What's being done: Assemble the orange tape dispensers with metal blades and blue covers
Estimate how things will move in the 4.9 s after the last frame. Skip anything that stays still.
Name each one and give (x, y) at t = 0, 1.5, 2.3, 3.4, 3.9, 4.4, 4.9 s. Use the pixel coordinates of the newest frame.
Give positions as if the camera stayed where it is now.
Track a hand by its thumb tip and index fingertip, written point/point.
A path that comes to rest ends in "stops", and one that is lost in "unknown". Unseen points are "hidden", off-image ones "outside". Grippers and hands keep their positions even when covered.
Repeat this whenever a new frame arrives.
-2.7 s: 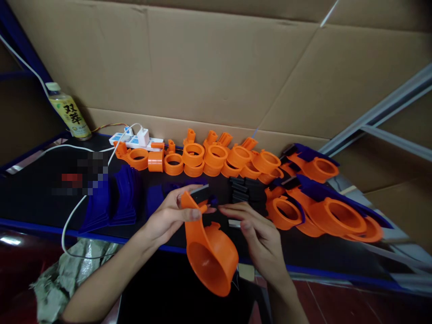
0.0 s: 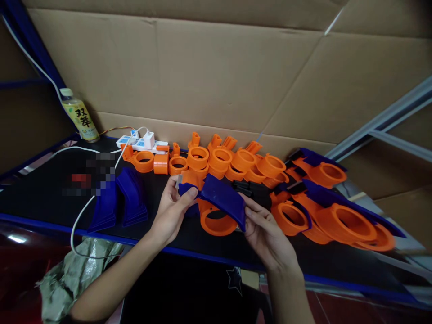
orange tape dispenser: (213, 205) (217, 233) (222, 245) (321, 159) (303, 166) (299, 174) (299, 174)
orange tape dispenser: (269, 163) (269, 163) (269, 163) (269, 163) (269, 163) (269, 163) (275, 156)
blue dispenser cover: (223, 200) (238, 241) (242, 252) (295, 146) (287, 161) (286, 161) (284, 161)
small blue end cap: (188, 190) (213, 260) (213, 271) hidden hidden hidden hidden
left hand: (197, 187)/(188, 178) (228, 276)/(216, 206) (225, 289)/(229, 217) (215, 201)/(224, 199) (222, 209)/(232, 213) stops
right hand: (242, 208)/(238, 192) (242, 224)/(233, 216) (245, 227)/(244, 232) (308, 155)/(316, 144) (292, 158)/(293, 158) (295, 154)/(296, 152) (270, 159)/(273, 146)

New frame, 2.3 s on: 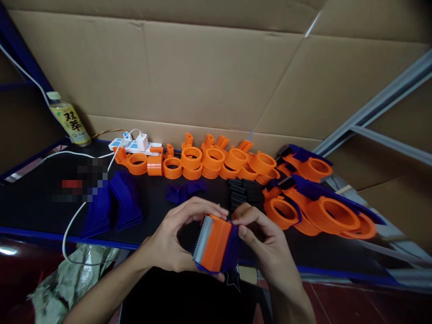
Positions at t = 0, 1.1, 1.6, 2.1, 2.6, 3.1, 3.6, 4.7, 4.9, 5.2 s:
orange tape dispenser: (216, 243) (298, 156) (287, 163) (282, 170) stops
orange tape dispenser: (261, 160) (261, 160) (261, 160) (261, 160) (265, 153) (206, 237) (196, 234) stops
blue dispenser cover: (231, 248) (284, 143) (278, 158) (275, 158) (272, 159) (267, 159) stops
stack of metal blades: (248, 228) (248, 228) (248, 228) (248, 228) (248, 228) (248, 228) (239, 226) (235, 223) stops
left hand: (218, 285)/(220, 214) (207, 200)/(216, 197) (214, 207)/(225, 210) (215, 208)/(226, 211) (216, 209)/(226, 212) (207, 201)/(207, 188) (208, 196)/(207, 191) (211, 200)/(209, 196) stops
right hand: (236, 224)/(236, 229) (296, 151)/(303, 141) (282, 155)/(283, 155) (284, 151)/(285, 149) (260, 156)/(263, 144) (225, 269)/(217, 225) (244, 228)/(233, 226) (233, 223)/(227, 217) (227, 222)/(221, 209) (226, 210)/(221, 209)

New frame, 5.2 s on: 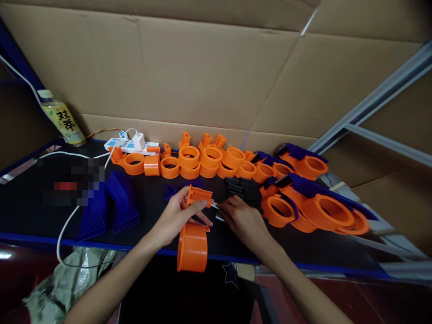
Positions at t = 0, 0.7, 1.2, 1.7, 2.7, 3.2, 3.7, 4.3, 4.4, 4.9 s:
orange tape dispenser: (194, 233) (196, 234) (199, 247) (198, 240) (203, 239) (177, 222) (180, 228) (182, 234) (187, 239) (192, 244)
serrated metal blade: (215, 205) (233, 204) (215, 204) (206, 193) (202, 192) (178, 175) (187, 180) (192, 182) (196, 185) (194, 189)
black plastic roller: hidden hidden hidden hidden (200, 198) (180, 181) (187, 186) (191, 189) (196, 192) (198, 195)
small blue end cap: hidden hidden hidden hidden hidden hidden (205, 220) (223, 193) (228, 188) (208, 199)
left hand: (209, 199)/(205, 194) (211, 203)/(208, 198) (221, 216)/(216, 208) (207, 199)/(205, 198) (209, 199)/(204, 196) (177, 175)/(183, 178) (186, 180)/(188, 181) (187, 180)/(200, 186) (191, 183)/(204, 190) (196, 189)/(202, 194)
right hand: (224, 209)/(219, 208) (235, 206)/(235, 208) (222, 206)/(218, 206) (234, 201)/(229, 198) (217, 208)/(204, 197) (208, 227)/(202, 217) (209, 224)/(205, 216) (224, 197)/(227, 187) (225, 193)/(227, 182) (214, 208)/(208, 191)

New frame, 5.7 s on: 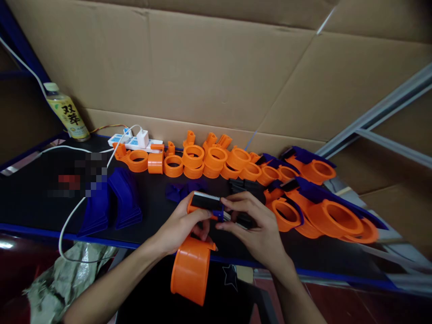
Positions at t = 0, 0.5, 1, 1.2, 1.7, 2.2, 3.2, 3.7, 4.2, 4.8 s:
orange tape dispenser: (194, 256) (195, 256) (199, 258) (206, 258) (207, 259) (208, 264) (226, 255) (223, 247) (194, 283) (193, 275)
blue dispenser cover: (126, 195) (126, 195) (126, 195) (126, 195) (126, 195) (126, 195) (126, 195) (126, 195) (126, 195) (133, 167)
serrated metal blade: (207, 195) (207, 195) (207, 197) (209, 200) (211, 205) (212, 208) (210, 199) (215, 216) (224, 245) (221, 236)
black plastic roller: (207, 203) (207, 203) (206, 205) (208, 208) (210, 214) (210, 216) hidden hidden hidden hidden
small blue end cap: (220, 213) (218, 215) (220, 218) (224, 221) (226, 228) (224, 231) hidden hidden (195, 229) (196, 225)
left hand: (213, 211)/(208, 205) (214, 211)/(210, 205) (216, 209)/(210, 205) (218, 212)/(211, 202) (221, 220)/(213, 205) (221, 227)/(213, 207) (218, 222)/(214, 193) (191, 189)/(218, 188) (177, 229)/(238, 252) (187, 228)/(239, 237)
right hand: (219, 222)/(221, 205) (220, 221)/(218, 205) (223, 221)/(221, 208) (228, 221)/(224, 209) (233, 225)/(228, 213) (233, 233)/(230, 220) (240, 261)/(233, 237) (222, 225)/(219, 228) (139, 181)/(144, 179) (138, 159)/(131, 145)

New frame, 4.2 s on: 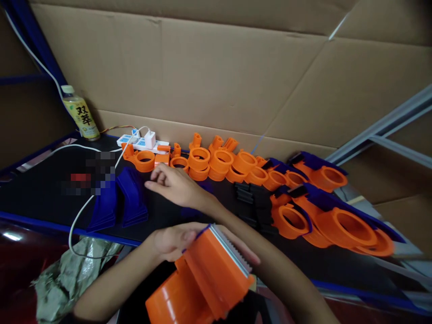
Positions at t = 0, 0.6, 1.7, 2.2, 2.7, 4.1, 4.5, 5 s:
orange tape dispenser: (201, 283) (198, 276) (209, 219) (215, 224) (218, 230) (303, 171) (299, 168) (304, 172)
blue dispenser cover: (133, 195) (141, 167) (218, 202) (234, 235) (232, 246) (292, 156) (294, 158) (289, 156)
serrated metal blade: (232, 248) (228, 240) (187, 187) (201, 218) (206, 224) hidden hidden hidden
small blue end cap: (203, 231) (204, 227) (192, 204) (206, 243) (209, 252) hidden hidden hidden
left hand: (186, 229)/(245, 257) (196, 229)/(246, 242) (209, 203)/(196, 183) (233, 264)/(219, 199) (232, 274)/(224, 204) (216, 200)/(225, 202) (217, 200)/(226, 203) (220, 203)/(228, 208)
right hand: (147, 182)/(152, 179) (147, 160)/(141, 146) (213, 215)/(216, 203) (228, 219)/(234, 210) (230, 219)/(234, 217) (296, 173)/(301, 154) (291, 165)/(289, 156) (263, 168)/(263, 165)

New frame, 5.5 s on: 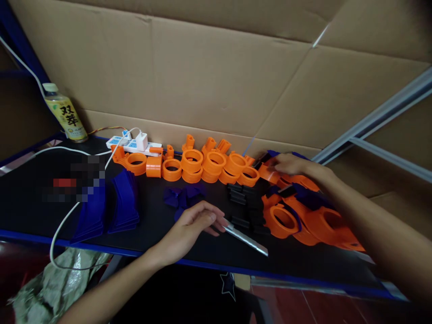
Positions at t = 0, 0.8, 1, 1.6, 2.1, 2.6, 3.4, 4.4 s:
orange tape dispenser: (269, 174) (264, 155) (243, 168) (196, 233) (195, 243) (196, 249) (210, 242) hidden
serrated metal blade: hidden hidden hidden (221, 219) (220, 199) (213, 203) (206, 193) hidden
left hand: (216, 211)/(224, 215) (219, 214)/(226, 213) (209, 206)/(210, 186) (200, 191)/(202, 191) (209, 203)/(208, 202) (214, 208)/(212, 206) (209, 201)/(203, 197) unknown
right hand: (265, 169)/(265, 168) (279, 153)/(278, 158) (260, 173)/(259, 177) (224, 221)/(222, 218) (227, 202)/(220, 199) (222, 205)/(215, 204) (238, 214)/(232, 207) (206, 210)/(196, 203)

